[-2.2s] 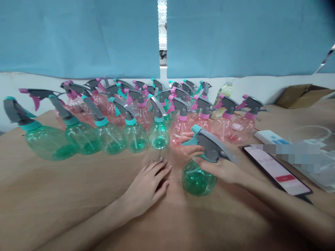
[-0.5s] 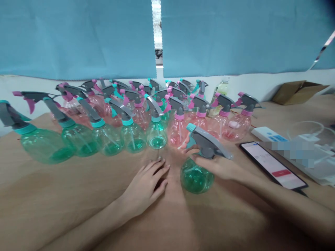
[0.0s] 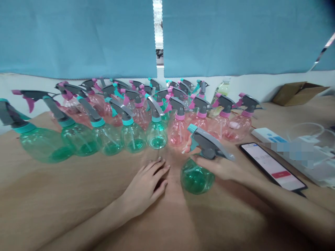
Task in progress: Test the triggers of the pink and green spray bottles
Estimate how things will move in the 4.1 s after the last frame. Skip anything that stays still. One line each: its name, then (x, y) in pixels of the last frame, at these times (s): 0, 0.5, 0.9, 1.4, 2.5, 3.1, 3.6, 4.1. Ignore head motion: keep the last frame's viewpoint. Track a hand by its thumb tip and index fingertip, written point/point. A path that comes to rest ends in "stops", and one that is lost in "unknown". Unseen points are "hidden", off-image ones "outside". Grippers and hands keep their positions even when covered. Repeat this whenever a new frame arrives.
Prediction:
right hand: (196, 157)/(190, 155) (193, 160)/(178, 138) (192, 159)/(178, 134) (193, 158)/(178, 133) (193, 156)/(183, 160) (194, 158)/(179, 148) (194, 157)/(193, 152) unknown

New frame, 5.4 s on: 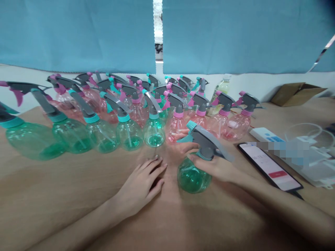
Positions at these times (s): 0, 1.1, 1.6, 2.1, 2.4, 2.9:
right hand: (190, 156)/(177, 147) (193, 158)/(189, 146) (193, 156)/(191, 152) (192, 157)/(176, 143) (191, 157)/(175, 135) (189, 155)/(175, 133)

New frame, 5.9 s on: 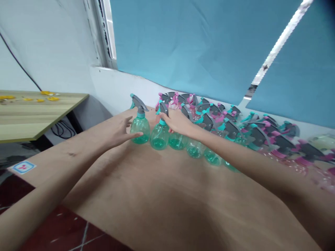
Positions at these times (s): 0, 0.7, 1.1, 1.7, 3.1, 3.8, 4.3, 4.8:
green spray bottle with grey and teal trigger: (160, 131) (244, 189) (248, 189) (258, 192) outside outside stops
left hand: (143, 133)/(136, 117) (191, 140)/(179, 122) (187, 141)/(179, 126) (206, 183)/(210, 174) (259, 203)/(256, 189) stops
right hand: (161, 114)/(165, 118) (251, 185)/(253, 190) (256, 204)/(238, 159) (231, 182)/(227, 160) (329, 197)/(314, 181) (319, 194)/(294, 170) (318, 194)/(296, 176) (316, 195)/(297, 175)

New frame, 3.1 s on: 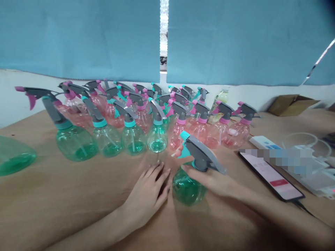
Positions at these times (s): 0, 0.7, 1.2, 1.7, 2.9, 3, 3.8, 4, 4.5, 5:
right hand: (186, 167)/(176, 155) (183, 165)/(171, 147) (183, 165)/(171, 154) (183, 166)/(172, 152) (190, 168)/(171, 153) (190, 168)/(173, 154) (191, 168)/(180, 163) (189, 167)/(174, 155) (187, 165)/(175, 151) (187, 165)/(177, 158)

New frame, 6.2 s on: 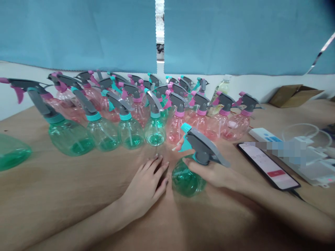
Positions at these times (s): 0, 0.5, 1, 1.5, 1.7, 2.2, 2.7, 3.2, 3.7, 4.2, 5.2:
right hand: (186, 158)/(179, 152) (185, 159)/(171, 146) (186, 160)/(170, 142) (187, 159)/(176, 139) (188, 160)/(175, 137) (187, 158)/(172, 143) (188, 159)/(178, 153) (188, 159)/(181, 160) (187, 158)/(185, 159) unknown

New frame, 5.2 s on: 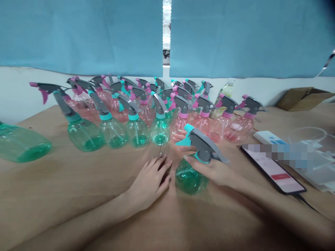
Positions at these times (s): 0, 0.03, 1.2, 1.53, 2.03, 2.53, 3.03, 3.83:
right hand: (187, 158)/(179, 137) (187, 158)/(179, 137) (188, 159)/(175, 138) (189, 159)/(171, 141) (189, 159)/(178, 155) (188, 156)/(183, 159) (188, 159)/(174, 151) (187, 159)/(176, 155)

